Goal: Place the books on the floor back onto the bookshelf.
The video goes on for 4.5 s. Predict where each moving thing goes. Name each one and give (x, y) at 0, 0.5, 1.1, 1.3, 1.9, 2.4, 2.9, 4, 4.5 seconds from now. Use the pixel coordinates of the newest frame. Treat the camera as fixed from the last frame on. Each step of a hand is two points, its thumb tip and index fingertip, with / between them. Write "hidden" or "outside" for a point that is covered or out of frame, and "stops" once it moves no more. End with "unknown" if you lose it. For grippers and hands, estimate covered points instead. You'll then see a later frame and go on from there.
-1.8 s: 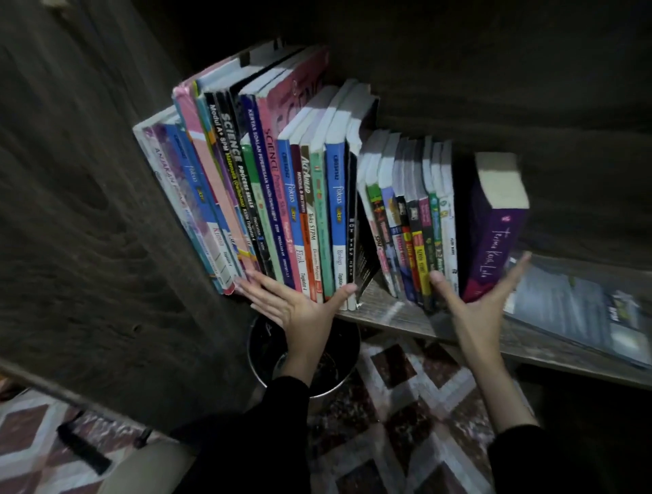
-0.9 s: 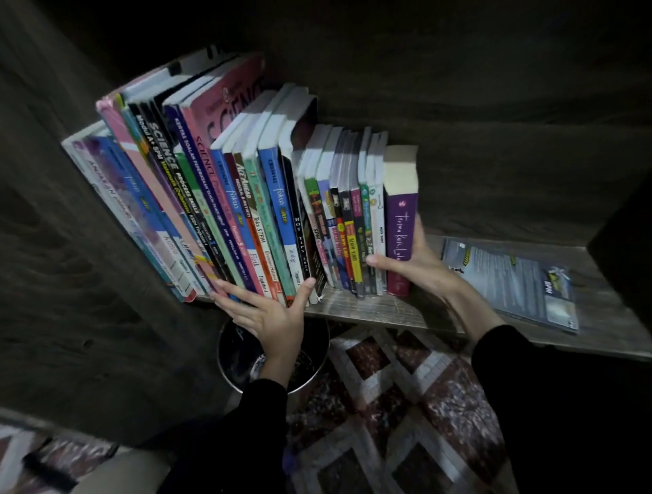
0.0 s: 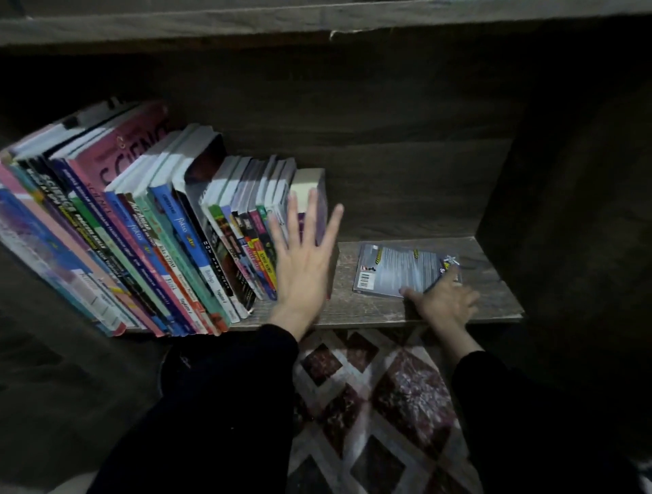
thin gray book: (405, 272) (374, 238) (325, 239) (318, 242) (263, 219) stops
pink Anjakan math workbook bundle: (51, 265) (51, 265) (51, 265) (51, 265) (51, 265) (30, 220) (29, 212) (7, 239) (2, 257)
left hand: (310, 263)/(332, 197) (327, 252)/(297, 191) (285, 264)/(278, 221) (267, 265)/(264, 227) (27, 240)/outside (26, 237)/outside (24, 231)/outside outside outside
right hand: (403, 290)/(459, 269) (396, 204)/(396, 207) (330, 190)/(331, 199) (312, 186)/(321, 175) (65, 215)/(55, 128) (69, 217)/(57, 144) (71, 218)/(58, 143) (81, 219)/(55, 145) (78, 219)/(57, 146)

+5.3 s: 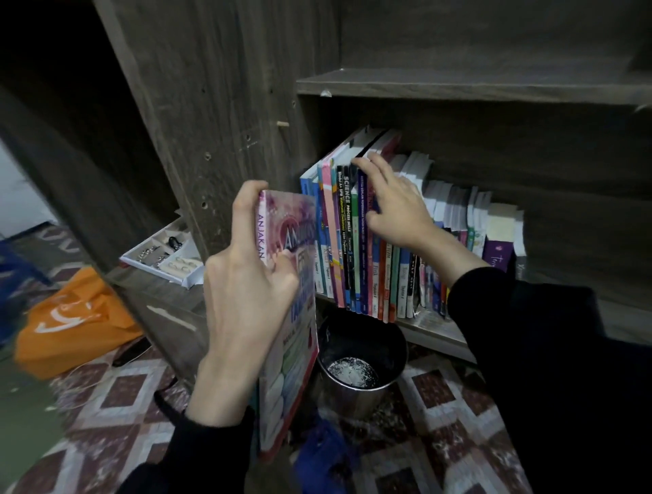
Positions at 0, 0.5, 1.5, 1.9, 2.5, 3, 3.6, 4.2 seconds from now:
pink Anjakan math workbook bundle: (289, 311) (313, 333) (368, 348) (365, 338) (382, 295) (374, 265) (370, 272) (415, 251)
left hand: (283, 254)/(267, 183) (307, 265)/(304, 180) (369, 275)/(369, 182) (364, 269)/(361, 177) (377, 235)/(373, 119) (365, 194)/(356, 97) (344, 206)/(358, 118) (406, 179)/(419, 99)
right hand: (365, 212)/(354, 155) (411, 222)/(401, 168) (439, 232)/(416, 187) (410, 215)/(433, 196) (416, 221)/(432, 181) (422, 225)/(439, 200) (423, 221)/(441, 182) (426, 221)/(438, 183)

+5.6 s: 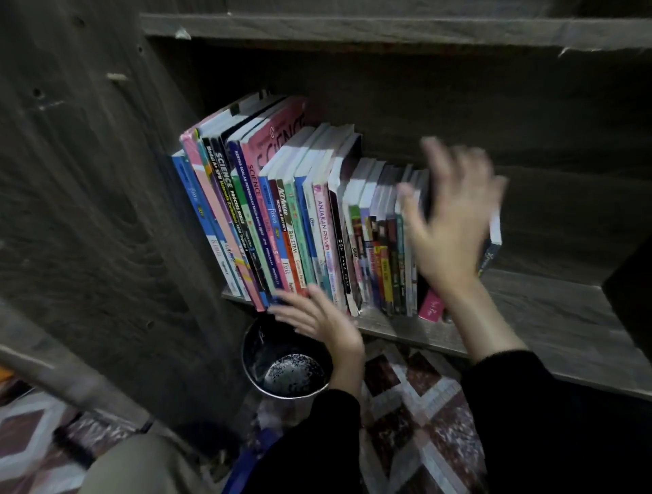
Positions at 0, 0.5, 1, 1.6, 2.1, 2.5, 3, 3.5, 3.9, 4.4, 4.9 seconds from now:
thick purple novel: (432, 290) (444, 255) (430, 255) (426, 239) stops
thin gray book: (491, 247) (468, 232) (448, 253) (456, 233) stops
teal Strategi and blue Kimia books: (204, 224) (204, 224) (204, 224) (204, 224) (204, 224) (204, 224) (204, 224) (204, 224) (192, 184) (179, 201) (165, 210)
left hand: (303, 282)/(271, 289) (303, 277)/(279, 294) (309, 276)/(287, 292) (308, 253)/(241, 175) (311, 248)/(284, 160) (314, 229)/(298, 160) (308, 232)/(304, 162) (207, 190)/(190, 131) (205, 203)/(184, 145) (180, 244)/(132, 178) (191, 252)/(109, 194)
right hand: (407, 183)/(434, 138) (479, 212)/(471, 213) (448, 208)/(461, 202) (310, 243)/(310, 168) (311, 227)/(312, 170) (312, 226)/(314, 169) (307, 221)/(311, 166) (220, 177)/(211, 97) (222, 188)/(220, 116) stops

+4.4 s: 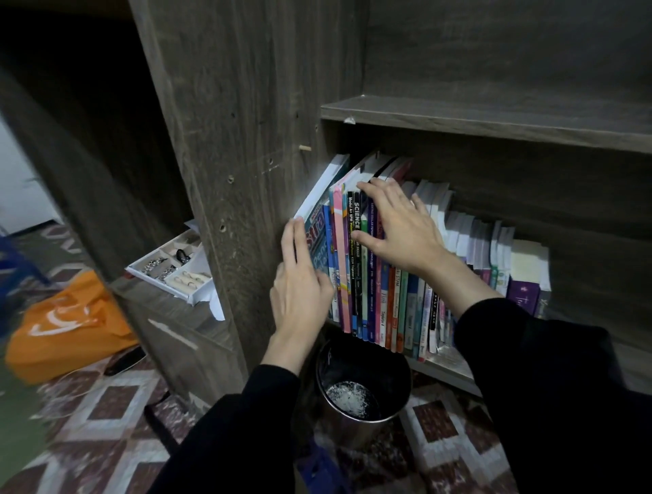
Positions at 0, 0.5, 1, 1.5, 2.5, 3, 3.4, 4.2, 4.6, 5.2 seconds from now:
teal Strategi and blue Kimia books: (318, 234) (314, 241) (310, 270) (305, 311) (425, 367) (477, 307) (433, 274) (471, 263) (443, 286) (451, 281)
left hand: (317, 267)/(297, 216) (329, 275)/(294, 228) (302, 281)/(286, 233) (298, 278)/(280, 234) (424, 294)/(425, 232) (477, 221)/(476, 137) (428, 181)/(423, 117) (461, 241)/(451, 210) (475, 344)/(427, 311) (460, 347)/(430, 316)
right hand: (350, 229)/(360, 177) (351, 230)/(361, 177) (348, 231)/(361, 177) (348, 231)/(360, 178) (440, 286)/(434, 242) (457, 282)/(451, 236) (466, 281)/(457, 238) (472, 283)/(459, 243) (463, 282)/(448, 244) (462, 248)/(466, 195)

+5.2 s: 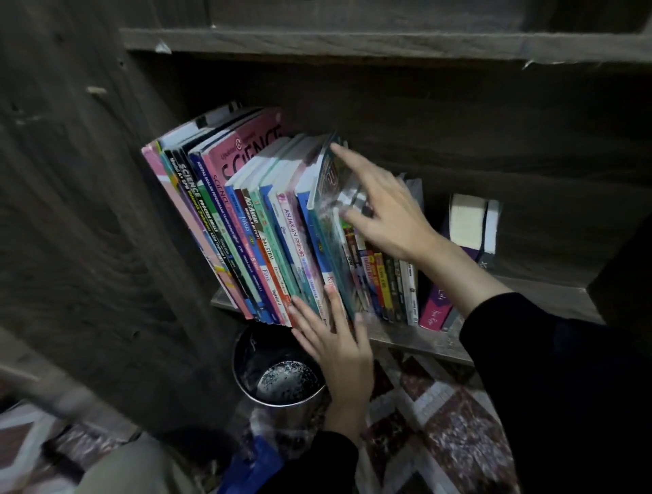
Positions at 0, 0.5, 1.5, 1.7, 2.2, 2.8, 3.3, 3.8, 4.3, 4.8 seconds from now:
teal Strategi and blue Kimia books: (328, 244) (327, 254) (333, 264) stops
blue Fokus Biologi book: (282, 234) (282, 234) (282, 234) (282, 234) (282, 239) (275, 234) (260, 234) (207, 396) (224, 402) (245, 367)
left hand: (361, 313)/(329, 285) (345, 309)/(313, 273) (288, 251)/(253, 210) (284, 248)/(269, 202) (272, 235)/(268, 177) (268, 255)/(254, 187) (272, 264)/(230, 222) (173, 269)/(141, 243) (199, 247)/(179, 234) (207, 196)/(184, 173)
right hand: (335, 204)/(332, 139) (308, 185)/(311, 166) (310, 218)/(310, 175) (304, 215)/(301, 176) (283, 201)/(294, 178) (283, 201)/(296, 179) (279, 199)/(295, 176) (290, 230)/(289, 167) (313, 238)/(308, 166) (313, 225)/(320, 164)

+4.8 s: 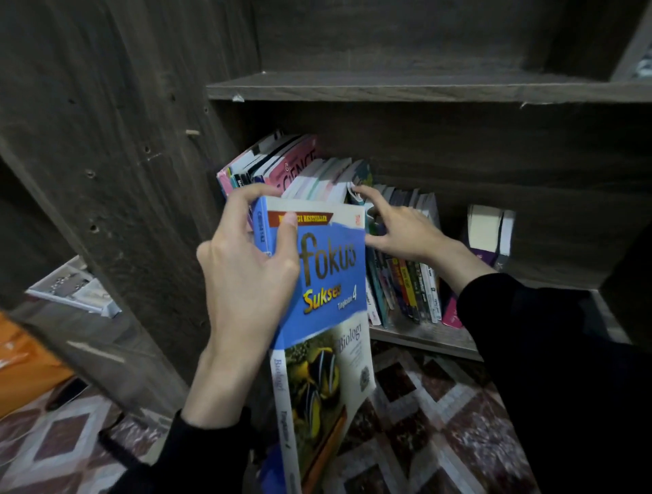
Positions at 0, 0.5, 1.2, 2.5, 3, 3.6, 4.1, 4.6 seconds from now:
blue Fokus Biologi book: (318, 331) (316, 288) (337, 281) (362, 254) (366, 255) stops
left hand: (294, 209)/(283, 194) (277, 167)/(269, 149) (290, 140)/(289, 111) (402, 292)/(343, 269) (394, 329)/(365, 292) (392, 325)/(344, 270) (345, 257)/(322, 212) (342, 222)/(332, 183)
right hand: (350, 232)/(355, 182) (372, 232)/(366, 181) (369, 230)/(363, 180) (364, 237)/(359, 187) (396, 281)/(426, 237) (393, 320)/(444, 278) (352, 221)/(373, 174) (350, 225)/(340, 195)

